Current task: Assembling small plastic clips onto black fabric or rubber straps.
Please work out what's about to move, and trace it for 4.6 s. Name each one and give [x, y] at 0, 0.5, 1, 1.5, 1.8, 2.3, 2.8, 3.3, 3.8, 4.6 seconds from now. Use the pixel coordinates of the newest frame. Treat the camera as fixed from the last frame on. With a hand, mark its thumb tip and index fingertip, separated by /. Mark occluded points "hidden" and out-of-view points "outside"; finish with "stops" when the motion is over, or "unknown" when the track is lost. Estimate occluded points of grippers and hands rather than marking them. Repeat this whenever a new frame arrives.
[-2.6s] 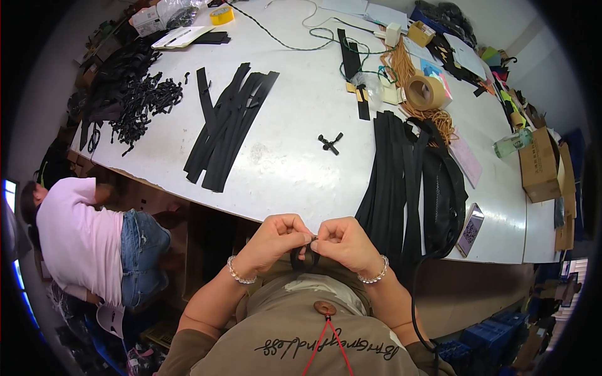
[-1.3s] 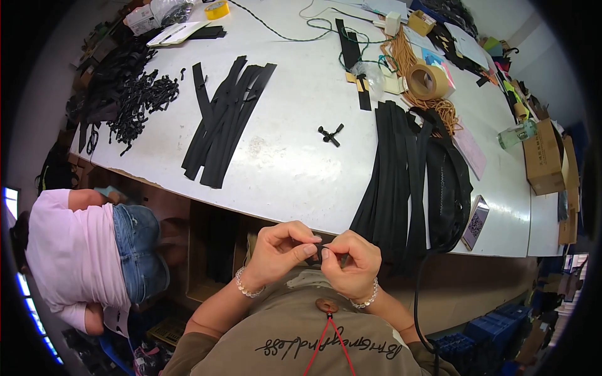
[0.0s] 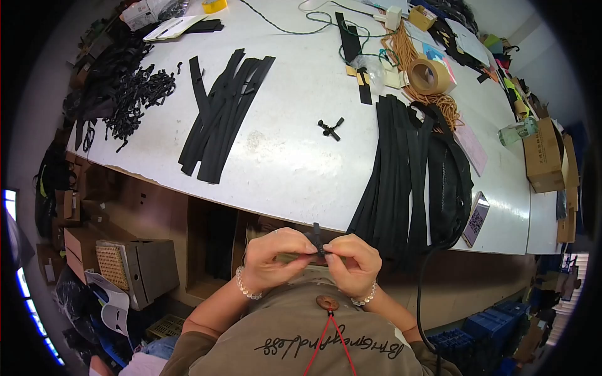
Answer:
small black clip with pull tab: [318, 241] [318, 242] [317, 240] [321, 255] [321, 255] [318, 247] [318, 238] stops
left hand: [310, 257]/[310, 249] [313, 249]/[312, 238] [313, 244]/[313, 240] [310, 258]/[311, 258] [311, 260]/[310, 260] [311, 251]/[309, 248] [314, 237]/[316, 236] stops
right hand: [331, 252]/[330, 248] [324, 249]/[324, 246] [325, 244]/[323, 242] [326, 262]/[329, 257] [326, 263]/[329, 257] [324, 250]/[323, 249] [328, 237]/[325, 238] stops

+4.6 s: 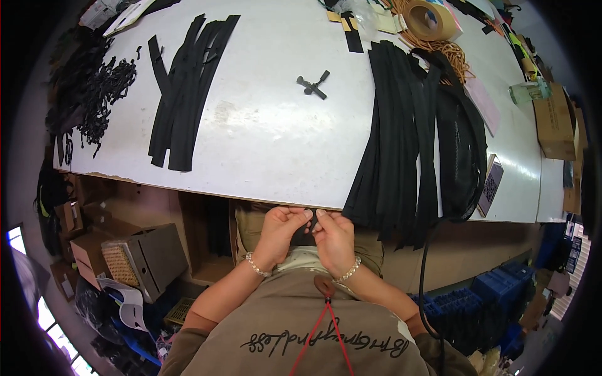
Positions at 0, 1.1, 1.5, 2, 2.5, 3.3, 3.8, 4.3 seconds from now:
black fabric zipper strap: [305, 237] [305, 239] [305, 238] [311, 242] [313, 250] stops
small black clip with pull tab: [313, 217] [314, 218] [315, 218] [314, 231] [319, 237] stops
left hand: [308, 214]/[310, 213] [309, 215]/[312, 215] [308, 213]/[312, 215] [307, 235]/[304, 229] [309, 247]/[309, 244] stops
right hand: [321, 211]/[318, 213] [324, 213]/[322, 217] [324, 213]/[320, 214] [321, 234]/[323, 228] [324, 247]/[329, 241] stops

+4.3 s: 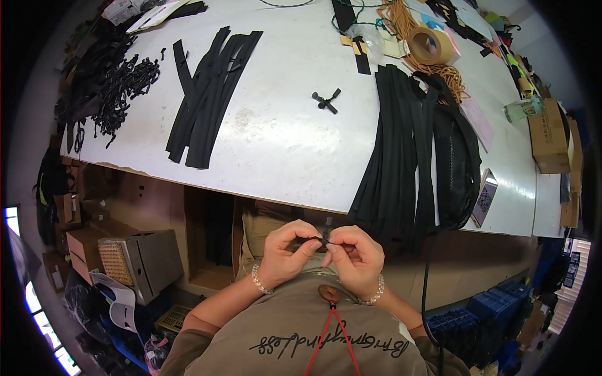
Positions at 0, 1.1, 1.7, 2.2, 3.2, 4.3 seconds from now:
small black clip with pull tab: [325, 237] [328, 240] [327, 239] [328, 240] [324, 222] [324, 222]
left hand: [319, 245]/[316, 241] [317, 250]/[317, 248] [316, 250]/[318, 247] [317, 250]/[320, 246] [315, 225]/[318, 224] [319, 218]/[321, 218]
right hand: [333, 247]/[334, 241] [325, 257]/[330, 248] [326, 257]/[328, 247] [325, 256]/[330, 245] [329, 231]/[328, 229] [331, 222]/[331, 219]

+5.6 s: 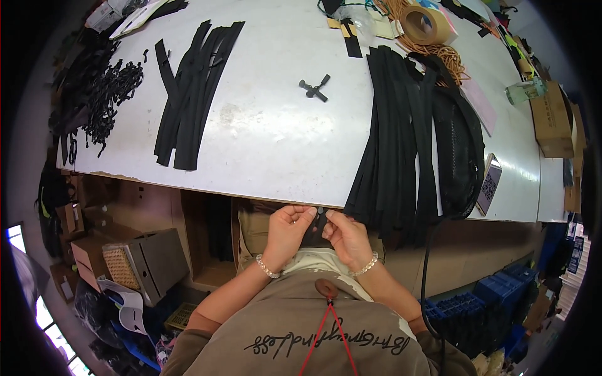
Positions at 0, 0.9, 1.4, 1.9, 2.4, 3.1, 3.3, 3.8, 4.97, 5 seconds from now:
small black clip with pull tab: [320, 215] [318, 216] [318, 218] [317, 216] [316, 217] [321, 231] [321, 231] [322, 227] stops
left hand: [314, 211]/[316, 210] [312, 213]/[315, 213] [311, 214]/[313, 213] [312, 214]/[315, 213] [309, 218]/[309, 216] [313, 238]/[308, 233] [313, 238]/[307, 231] [318, 237]/[314, 229] [313, 234]/[313, 229] [313, 234]/[312, 230]
right hand: [331, 212]/[330, 216] [327, 213]/[327, 213] [329, 215]/[327, 215] [326, 215]/[326, 215] [326, 216]/[325, 215] [329, 232]/[331, 227] stops

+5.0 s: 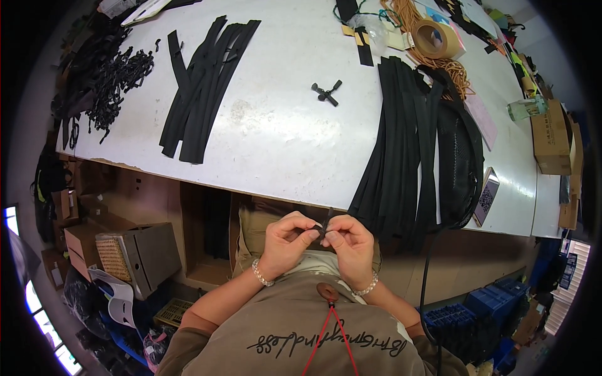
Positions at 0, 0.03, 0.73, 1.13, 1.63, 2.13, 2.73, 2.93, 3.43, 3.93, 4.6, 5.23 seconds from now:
small black clip with pull tab: [325, 227] [325, 227] [321, 235] [320, 232] [321, 237] [322, 240] [327, 239] [329, 230] [328, 231] [327, 232] [327, 236] [323, 231]
left hand: [316, 235]/[316, 230] [316, 235]/[315, 231] [314, 242]/[312, 236] [314, 241]/[311, 234] [315, 244]/[312, 237] [313, 245]/[311, 244] [320, 244]/[315, 243] [320, 239]/[319, 231] [322, 235]/[328, 226] [322, 234]/[328, 226] [319, 247]/[321, 241] [315, 235]/[315, 229]
right hand: [330, 235]/[331, 231] [330, 235]/[331, 231] [328, 241]/[330, 236] [328, 241]/[330, 235] [328, 241]/[331, 234] [326, 249]/[327, 239] [332, 245]/[333, 236] [335, 240]/[337, 230] [334, 237]/[333, 235] [332, 238]/[335, 242] [335, 246]/[337, 242] [328, 240]/[329, 236]

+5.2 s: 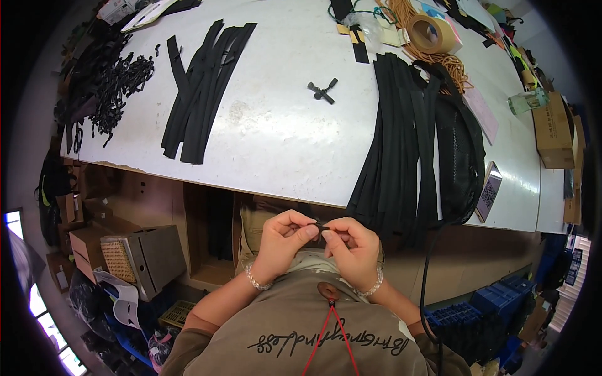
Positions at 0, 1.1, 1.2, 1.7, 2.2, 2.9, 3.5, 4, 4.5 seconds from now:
small black clip with pull tab: [321, 227] [318, 230] [318, 230] [321, 229] [319, 234] [322, 219] [322, 217] [318, 216] [323, 215]
left hand: [314, 232]/[313, 226] [311, 225]/[312, 229] [312, 226]/[311, 229] [314, 229]/[312, 228] [316, 247]/[311, 241] [316, 220]/[316, 219] [316, 216]/[317, 215] [313, 214]/[315, 214] [318, 214]/[320, 214]
right hand: [326, 237]/[327, 232] [324, 233]/[327, 237] [323, 234]/[327, 238] [327, 231]/[329, 233] [330, 242]/[328, 237] [330, 219]/[327, 220] [328, 215]/[325, 216] [327, 215]/[324, 215] [330, 213]/[331, 219]

